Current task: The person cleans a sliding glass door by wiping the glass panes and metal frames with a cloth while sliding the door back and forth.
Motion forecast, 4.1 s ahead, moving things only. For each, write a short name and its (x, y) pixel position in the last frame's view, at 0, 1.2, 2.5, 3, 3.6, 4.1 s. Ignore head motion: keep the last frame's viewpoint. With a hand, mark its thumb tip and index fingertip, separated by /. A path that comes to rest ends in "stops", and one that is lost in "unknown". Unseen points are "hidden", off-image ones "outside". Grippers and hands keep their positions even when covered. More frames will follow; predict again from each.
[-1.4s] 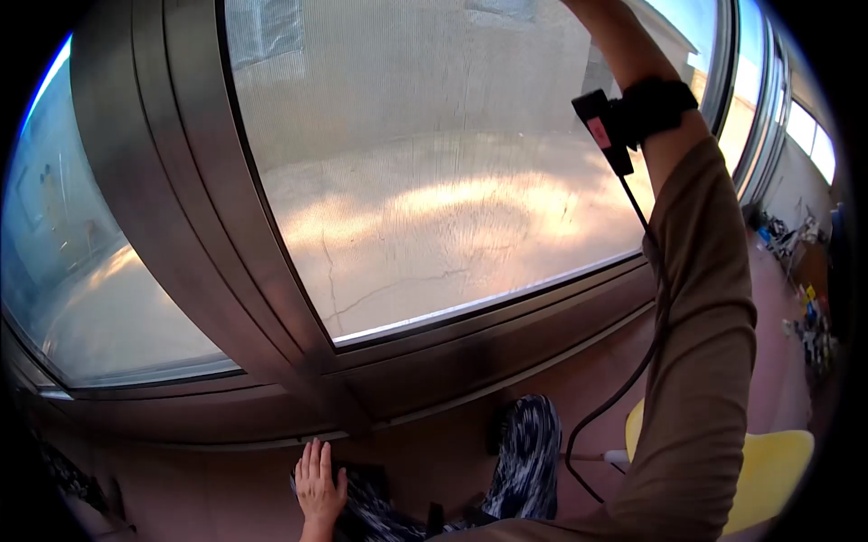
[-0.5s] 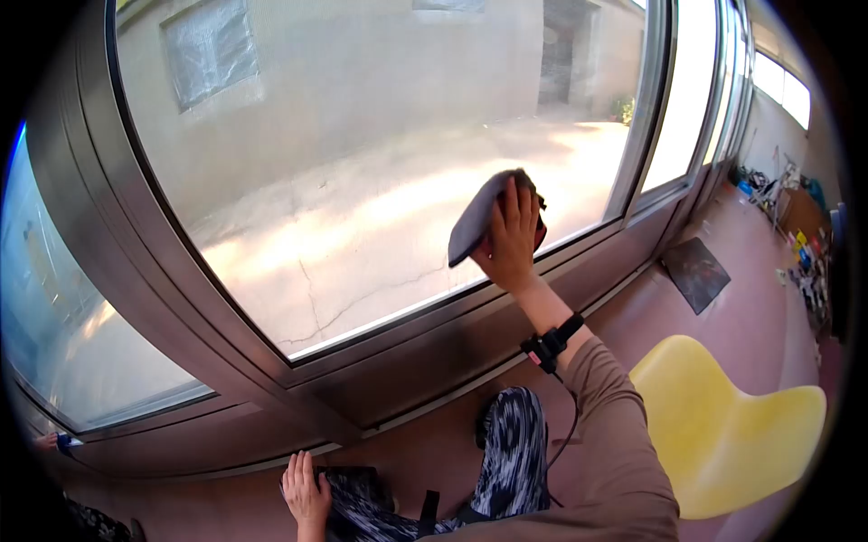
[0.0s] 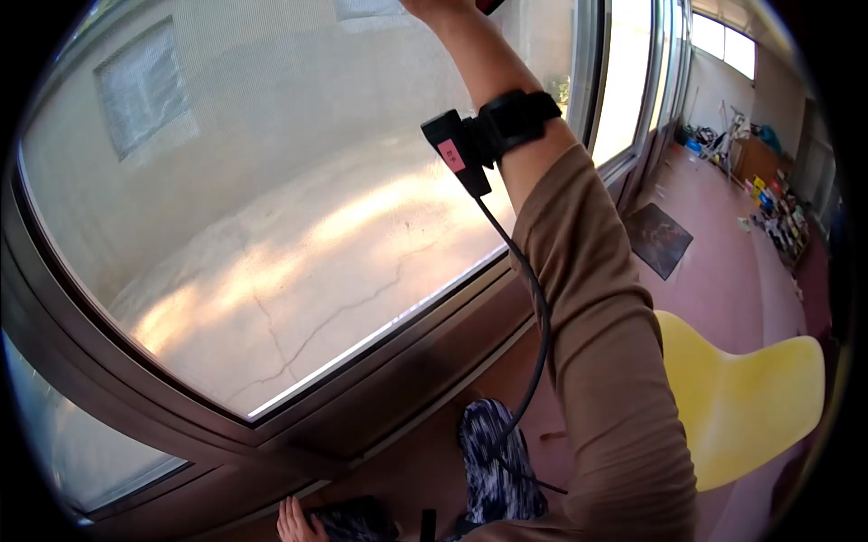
red and gray cleaning cloth: (488, 5) (506, 16) outside (160, 318) hidden outside
left hand: (310, 515)/(294, 499) (312, 509)/(298, 495) (301, 527)/(280, 512) (169, 490)/(124, 471) (68, 287)/(23, 235) (55, 294)/(24, 231)

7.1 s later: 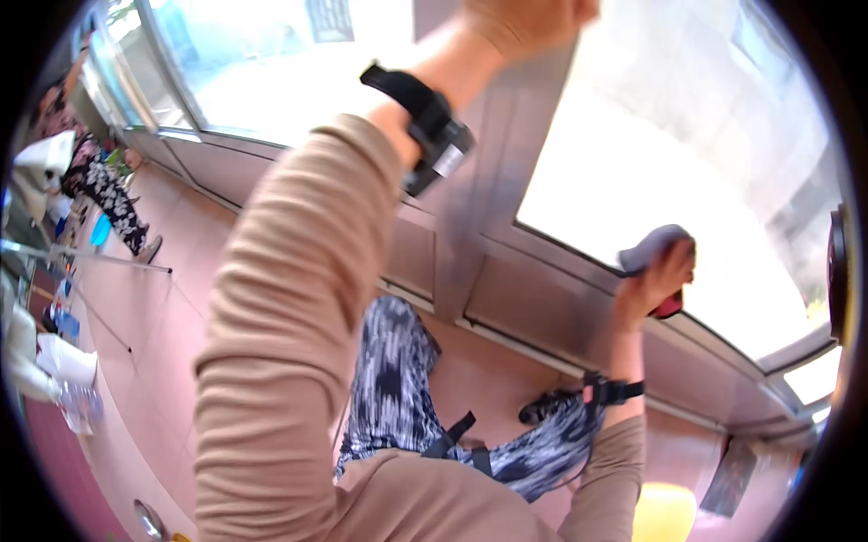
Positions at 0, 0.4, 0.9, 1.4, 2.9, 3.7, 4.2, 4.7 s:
red and gray cleaning cloth: (659, 264) (491, 310) (437, 293) outside outside (346, 164) (318, 142) (296, 125)
left hand: outside (503, 265)/(495, 191) (421, 273)/(450, 263) outside unknown
right hand: (618, 249)/(634, 229) (546, 263)/(519, 251) (480, 318)/(448, 270) (549, 314)/(556, 284) (599, 395)/(604, 385) unknown

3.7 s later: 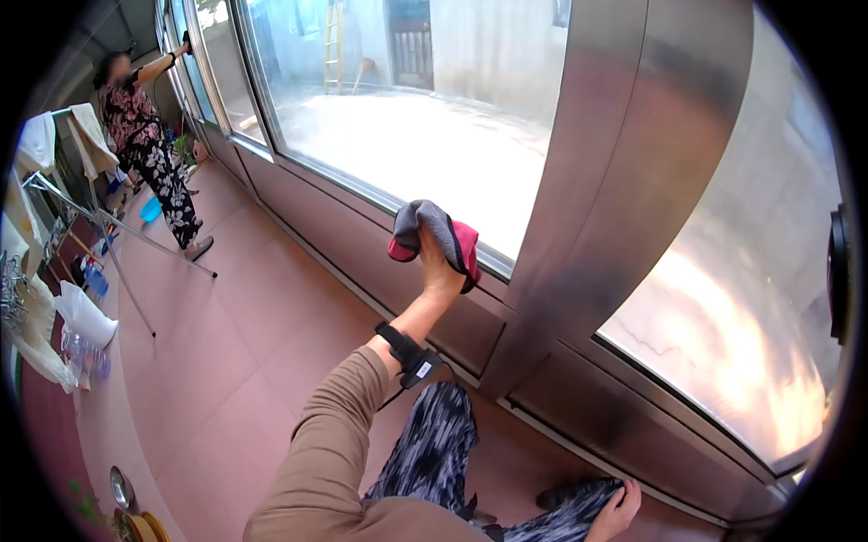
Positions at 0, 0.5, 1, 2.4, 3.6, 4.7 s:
red and gray cleaning cloth: (434, 240) (406, 207) (382, 180) (408, 218) (562, 226) (582, 48)

